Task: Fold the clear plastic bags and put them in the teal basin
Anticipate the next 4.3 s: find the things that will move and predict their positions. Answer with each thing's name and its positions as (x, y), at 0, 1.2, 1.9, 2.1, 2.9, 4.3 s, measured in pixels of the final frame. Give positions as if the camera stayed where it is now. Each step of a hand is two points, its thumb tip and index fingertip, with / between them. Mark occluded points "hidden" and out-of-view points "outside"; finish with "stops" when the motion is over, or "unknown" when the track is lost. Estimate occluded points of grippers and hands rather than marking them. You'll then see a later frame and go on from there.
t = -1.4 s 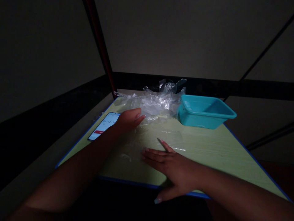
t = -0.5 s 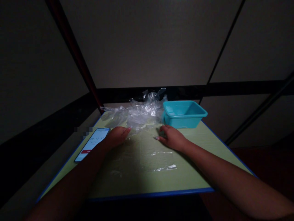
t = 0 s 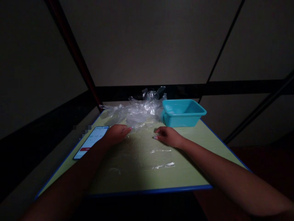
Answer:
left hand: (132, 128)/(124, 135) (131, 123)/(133, 127) (135, 129)/(137, 132) (135, 129)/(138, 132) (134, 129)/(138, 132) (125, 117)/(134, 130)
right hand: (154, 137)/(155, 135) (155, 136)/(157, 137) (156, 138)/(150, 132) (154, 142)/(148, 135) unknown

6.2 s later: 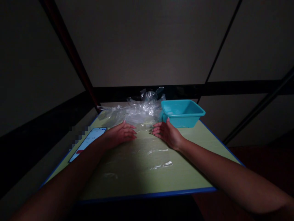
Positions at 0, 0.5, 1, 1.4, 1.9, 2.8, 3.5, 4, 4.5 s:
clear plastic bag: (139, 152) (137, 154) (138, 153) (132, 154) (142, 154) (141, 154) (135, 163) (132, 164) (130, 165)
left hand: (126, 121)/(134, 128) (116, 113)/(119, 121) (102, 112)/(98, 124) (107, 112)/(103, 124) (140, 171)/(140, 143) (148, 162)/(144, 142) (103, 215)/(114, 182) (85, 216)/(99, 187) (79, 219)/(95, 197)
right hand: (166, 116)/(155, 126) (176, 114)/(157, 122) (160, 135)/(147, 131) (147, 164)/(137, 151) (149, 151)/(142, 136) (148, 150)/(143, 136) (146, 192)/(130, 173) (149, 192)/(140, 187) (148, 186)/(138, 177)

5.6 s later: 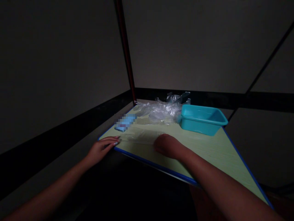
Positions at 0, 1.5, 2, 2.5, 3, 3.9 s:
clear plastic bag: (142, 141) (148, 137) (150, 138) (150, 139) (149, 137) (149, 139)
left hand: (116, 144)/(120, 142) (131, 128)/(128, 130) (134, 135)/(133, 131) (135, 130)/(132, 133) (135, 128)/(133, 131) (137, 126)/(135, 129)
right hand: (156, 149)/(157, 149) (167, 140)/(168, 142) (167, 139)/(171, 142) (168, 138)/(167, 141) (167, 140)/(167, 141) (164, 145)/(166, 144)

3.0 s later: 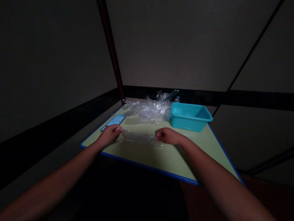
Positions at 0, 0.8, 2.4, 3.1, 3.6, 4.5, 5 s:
clear plastic bag: (140, 138) (139, 141) (139, 142) (137, 141) (137, 142) (137, 143) (141, 143)
right hand: (158, 140)/(158, 141) (155, 145)/(157, 144) (154, 142)/(156, 142) (151, 146)/(154, 143) (150, 146)/(151, 143) (151, 149)/(152, 149) (153, 143)/(157, 145)

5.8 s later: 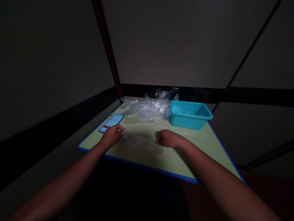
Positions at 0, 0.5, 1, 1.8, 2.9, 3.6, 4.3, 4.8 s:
left hand: (124, 129)/(123, 133) (124, 129)/(122, 133) (123, 129)/(123, 132) (125, 129)/(123, 132) (151, 151)/(149, 138) (144, 151)/(141, 136) stops
right hand: (157, 142)/(159, 144) (157, 141)/(160, 142) (157, 139)/(159, 140) (160, 133)/(164, 133) (151, 141)/(154, 143) (146, 146)/(141, 133) (146, 142)/(142, 131) (142, 153)/(138, 140)

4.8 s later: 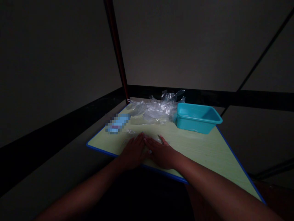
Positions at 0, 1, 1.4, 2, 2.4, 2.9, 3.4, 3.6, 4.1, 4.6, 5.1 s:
left hand: (148, 152)/(147, 139) (148, 149)/(146, 137) (151, 145)/(148, 136) (139, 142)/(137, 133) (131, 143)/(131, 143) (129, 138)/(127, 138) (131, 143)/(133, 136) (130, 143)/(132, 142) (124, 138)/(129, 135) (132, 142)/(134, 136) (128, 140)/(131, 138)
right hand: (148, 154)/(144, 141) (147, 151)/(146, 135) (153, 136)/(153, 127) (155, 138)/(156, 127) (154, 140)/(157, 127) stops

